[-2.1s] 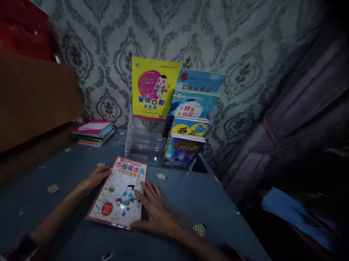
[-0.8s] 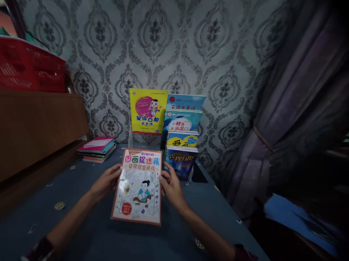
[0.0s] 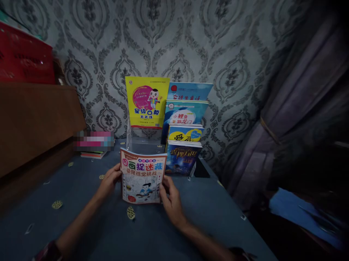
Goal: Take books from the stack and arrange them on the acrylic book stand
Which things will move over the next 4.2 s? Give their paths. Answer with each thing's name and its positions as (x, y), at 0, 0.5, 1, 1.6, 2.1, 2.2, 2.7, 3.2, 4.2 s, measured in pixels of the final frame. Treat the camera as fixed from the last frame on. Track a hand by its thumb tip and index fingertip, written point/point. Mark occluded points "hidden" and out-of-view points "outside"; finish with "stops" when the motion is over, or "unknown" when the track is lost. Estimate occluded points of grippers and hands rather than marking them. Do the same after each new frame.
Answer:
brown-bordered picture book: (143, 178) (143, 163) (145, 157) (148, 166) (148, 169) (149, 171) (145, 173) (149, 170) (148, 147)
left hand: (124, 174)/(129, 167) (124, 160)/(128, 158) (134, 146)/(135, 145) (137, 143)/(131, 151) (145, 147)/(144, 149) (149, 149)/(146, 154) (146, 147)/(140, 154) (158, 170)/(156, 144) (131, 142)/(131, 138)
right hand: (160, 183)/(156, 178) (158, 169)/(155, 167) (160, 144)/(160, 149) (161, 142)/(165, 151) (158, 144)/(163, 154) (156, 146)/(160, 156) (147, 164)/(149, 163) (153, 155)/(156, 163) (162, 142)/(159, 142)

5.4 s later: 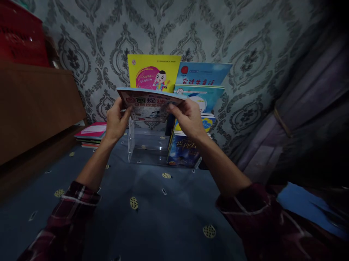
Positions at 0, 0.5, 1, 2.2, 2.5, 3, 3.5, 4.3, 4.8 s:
right hand: (166, 103)/(164, 99) (163, 97)/(162, 93) (166, 99)/(164, 88) (159, 124)/(153, 116) (160, 123)/(154, 116) (160, 122)/(155, 115) (161, 123)/(156, 116) (159, 130)/(152, 124) (139, 186)/(132, 183)

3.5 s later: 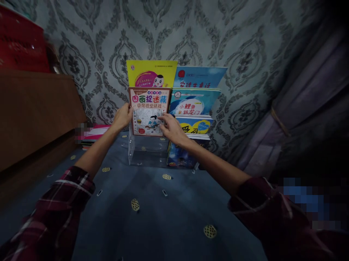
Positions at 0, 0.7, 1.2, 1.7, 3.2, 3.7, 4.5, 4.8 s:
pink picture book: (95, 131) (95, 131) (95, 131) (95, 131) (96, 133) (94, 137) (96, 141) (95, 144)
right hand: (160, 125)/(155, 118) (159, 132)/(151, 127) (140, 188)/(133, 185) (141, 188)/(134, 187) stops

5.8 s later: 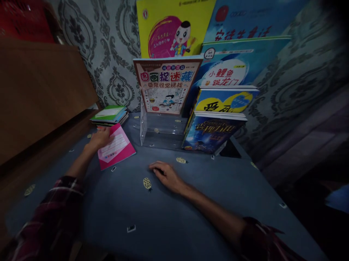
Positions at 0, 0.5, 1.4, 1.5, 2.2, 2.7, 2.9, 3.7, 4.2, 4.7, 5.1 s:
pink picture book: (115, 146) (115, 153) (140, 168) (150, 169) (156, 174) stops
left hand: (114, 137)/(111, 131) (113, 138)/(111, 136) (127, 161)/(117, 160) (133, 166)/(123, 163) (138, 165)/(131, 164) (146, 175)/(151, 164) (145, 176)/(150, 165) (132, 154)/(139, 155) (132, 153)/(138, 152) (131, 151)/(136, 148) (132, 150)/(136, 150)
right hand: (154, 170)/(146, 171) (154, 170)/(146, 171) (165, 163)/(160, 156) (169, 162)/(165, 156) (179, 176)/(175, 169) (180, 179)/(173, 174) (164, 185)/(156, 184) (128, 192)/(120, 191) (128, 181)/(122, 176) (127, 182)/(125, 166) (128, 179)/(127, 164)

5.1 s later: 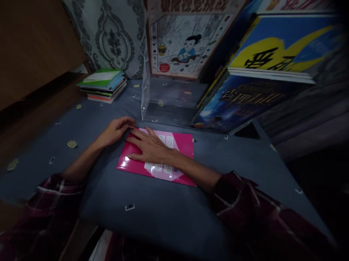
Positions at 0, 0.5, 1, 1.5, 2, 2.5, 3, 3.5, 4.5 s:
left hand: (131, 125)/(135, 124) (133, 126)/(136, 127) (133, 126)/(136, 128) (163, 141)/(169, 138) (189, 178)/(196, 171) (178, 187)/(196, 183) (173, 185)/(193, 182) (135, 180)/(157, 175) (136, 177)/(162, 167)
right hand: (126, 157)/(126, 141) (145, 156)/(144, 139) (177, 157)/(173, 140) (192, 148)/(181, 138) (191, 149)/(180, 139) (189, 151)/(179, 140) stops

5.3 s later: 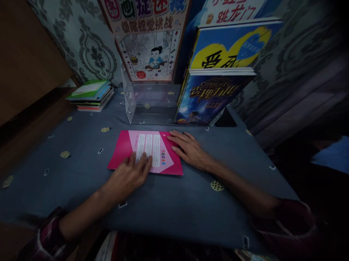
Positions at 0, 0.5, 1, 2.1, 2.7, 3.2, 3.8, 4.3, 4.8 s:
pink picture book: (146, 152) (147, 151) (153, 149) (145, 164) stops
left hand: (137, 168)/(151, 159) (127, 170)/(145, 161) (126, 163)/(132, 165) (129, 150)/(128, 141) (128, 141)/(132, 139) (130, 139)/(136, 135) (131, 140)/(137, 136) (158, 186)/(169, 181) (156, 205)/(171, 201)
right hand: (172, 147)/(164, 138) (185, 147)/(170, 142) (178, 151)/(169, 142) (162, 160)/(165, 159) (165, 151)/(172, 153) (134, 149)/(131, 137) (165, 141)/(157, 133) (161, 145)/(156, 133) (162, 145)/(156, 135)

